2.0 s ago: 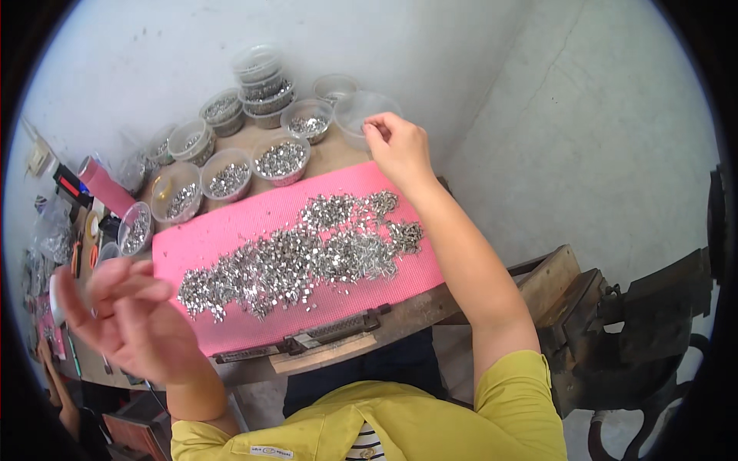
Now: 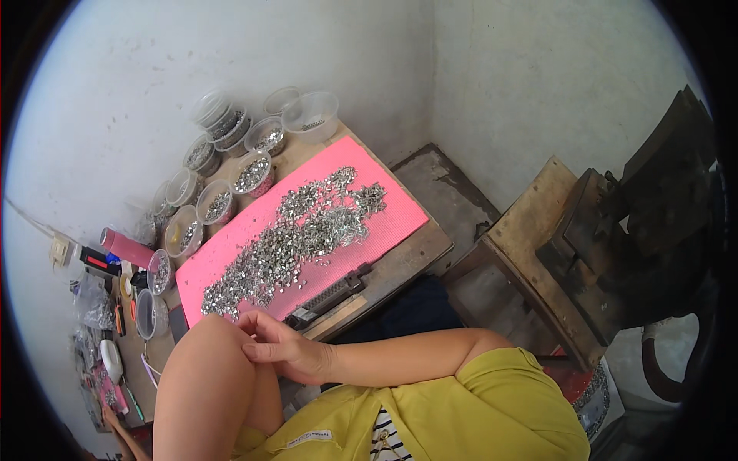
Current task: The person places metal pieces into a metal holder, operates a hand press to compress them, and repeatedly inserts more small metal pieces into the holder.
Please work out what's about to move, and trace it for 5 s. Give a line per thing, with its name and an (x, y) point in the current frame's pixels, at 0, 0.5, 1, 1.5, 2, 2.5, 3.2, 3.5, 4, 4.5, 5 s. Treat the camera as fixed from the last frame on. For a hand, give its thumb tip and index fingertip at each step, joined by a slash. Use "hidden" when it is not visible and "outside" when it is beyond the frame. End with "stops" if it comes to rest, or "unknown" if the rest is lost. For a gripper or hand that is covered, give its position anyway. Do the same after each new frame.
right hand: (245, 345)/(229, 330) (259, 356)/(246, 348) (313, 254)/(304, 243) (373, 170)/(374, 167) (367, 172)/(366, 169) (372, 170)/(371, 167) (374, 164)/(373, 162) (375, 184)/(373, 183) (360, 285)/(355, 278) (361, 286)/(355, 277) (370, 280)/(359, 271)

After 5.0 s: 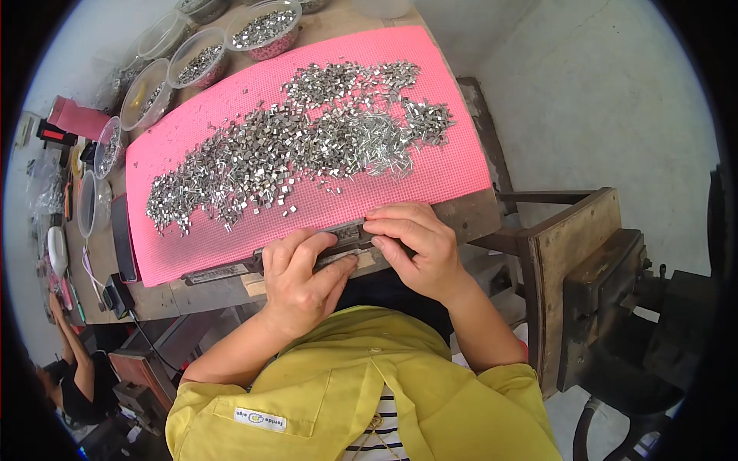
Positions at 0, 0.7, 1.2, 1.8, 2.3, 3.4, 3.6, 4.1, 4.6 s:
left hand: (343, 272)/(347, 263) (336, 244)/(336, 236) (315, 207)/(309, 180) (280, 98)/(271, 94) (277, 94)/(274, 96) (286, 139)/(280, 134) (295, 225)/(292, 219) (311, 247)/(306, 245) (326, 252)/(325, 245)
right hand: (378, 238)/(369, 226) (378, 237)/(371, 232) (377, 226)/(373, 215) (364, 58)/(365, 59) (345, 56)/(351, 56) (363, 237)/(361, 229) (369, 228)/(369, 220) (358, 214)/(359, 211) (389, 227)/(387, 220)

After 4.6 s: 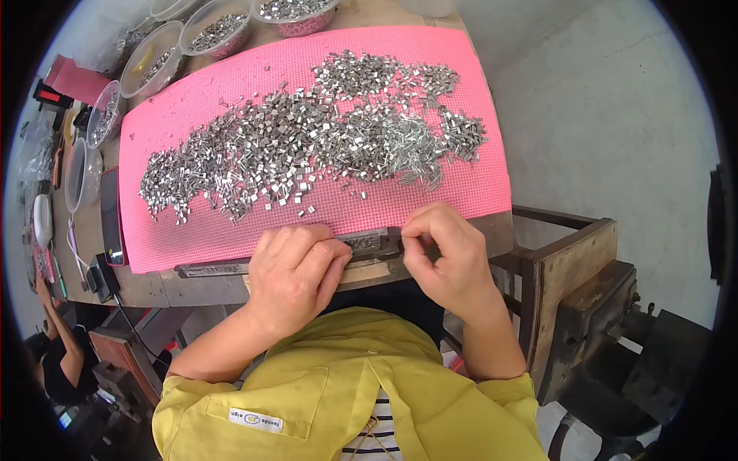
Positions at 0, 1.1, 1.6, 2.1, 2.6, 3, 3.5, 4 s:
left hand: (337, 257)/(339, 251) (340, 258)/(348, 216) (354, 249)/(360, 212) (315, 238)/(318, 208) (190, 231)/(198, 209) (177, 248)/(184, 242) (169, 248)/(171, 234) (176, 246)/(178, 231)
right hand: (408, 239)/(409, 234) (370, 254)/(357, 244) (389, 242)/(384, 234) (414, 234)/(407, 227) (297, 245)/(278, 234) (258, 248)/(241, 237) (214, 239)/(201, 235) (214, 223)/(204, 219)

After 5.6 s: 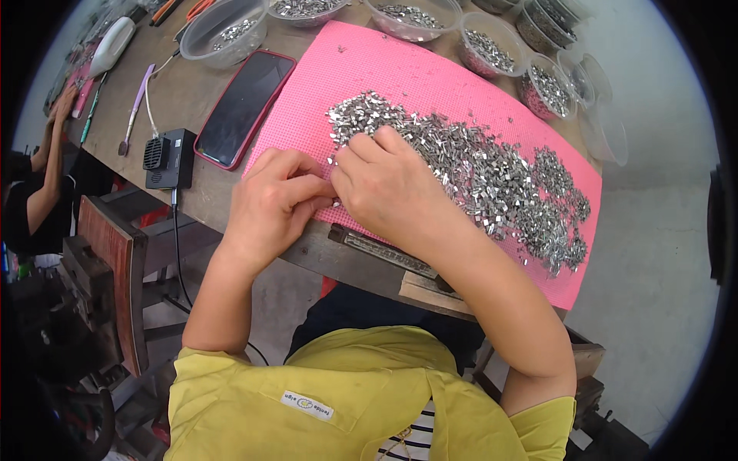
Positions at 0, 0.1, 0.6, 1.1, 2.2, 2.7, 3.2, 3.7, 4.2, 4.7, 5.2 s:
left hand: (320, 199)/(326, 191) (320, 192)/(321, 188) (323, 209)/(325, 203) (321, 196)/(325, 193) (444, 283)/(460, 280) (444, 281)/(461, 276) (452, 276)/(476, 264) (449, 274)/(472, 263) (302, 190)/(328, 176) (312, 200)/(328, 197) (300, 201)/(315, 199)
right hand: (349, 189)/(354, 187) (344, 181)/(349, 177) (414, 215)/(417, 207) (490, 293)/(500, 286) (471, 292)/(480, 286) (472, 294)/(482, 288) (465, 293)/(474, 286) (466, 292)/(473, 280) (437, 266)/(445, 257) (351, 189)/(353, 182) (350, 174)/(358, 178)

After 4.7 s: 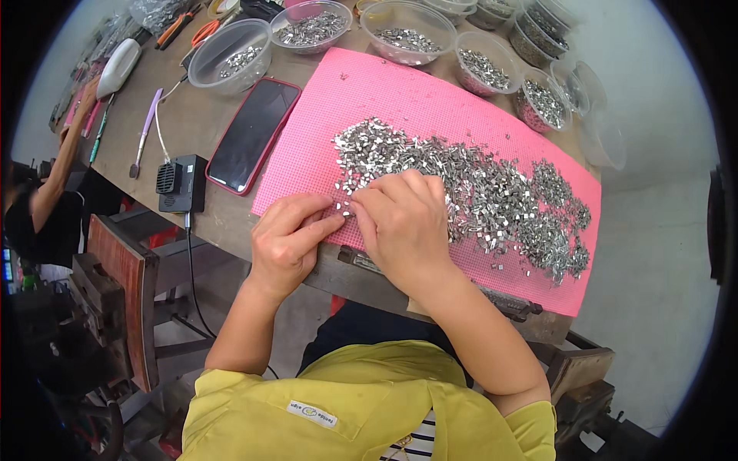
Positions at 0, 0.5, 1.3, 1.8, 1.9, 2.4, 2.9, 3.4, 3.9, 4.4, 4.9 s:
small metal link piece: hidden hidden (392, 207) (471, 265) (497, 282) hidden hidden hidden hidden hidden hidden
left hand: (320, 221)/(335, 218) (308, 222)/(323, 219) (326, 221)/(323, 216) (347, 230)/(345, 225) (384, 248)/(386, 244) (469, 297)/(480, 294) (460, 298)/(478, 295) (463, 295)/(480, 293) (462, 293)/(487, 286) (441, 228)/(462, 219) (441, 240)/(459, 231)
right hand: (357, 209)/(358, 203) (355, 194)/(363, 198) (399, 212)/(405, 213) (473, 271)/(469, 266) (498, 286)/(496, 281) (491, 310)/(500, 305) (482, 313)/(490, 299) (487, 313)/(491, 298) (488, 307)/(498, 300) (494, 279)/(497, 264) (495, 289)/(486, 269)

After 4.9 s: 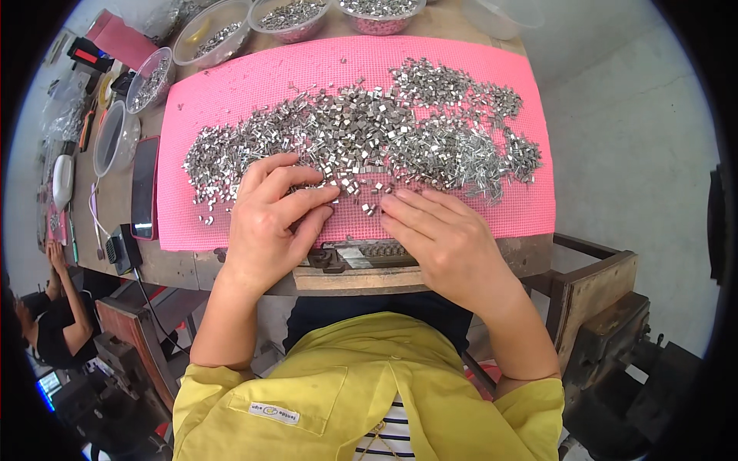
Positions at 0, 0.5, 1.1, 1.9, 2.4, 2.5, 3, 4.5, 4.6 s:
left hand: (319, 206)/(329, 189) (334, 211)/(335, 195) (330, 210)/(323, 198) (332, 212)/(328, 198) (345, 202)/(343, 189) (343, 200)/(344, 189) (335, 214)/(335, 206) (359, 258)/(365, 250) (358, 260)/(365, 250)
right hand: (412, 238)/(387, 219) (426, 234)/(421, 217) (398, 197)/(395, 186) (374, 180)/(378, 183) (387, 173)/(389, 168) (398, 173)/(400, 167) (426, 191)/(433, 187) (390, 260)/(387, 246) (387, 261)/(386, 246)

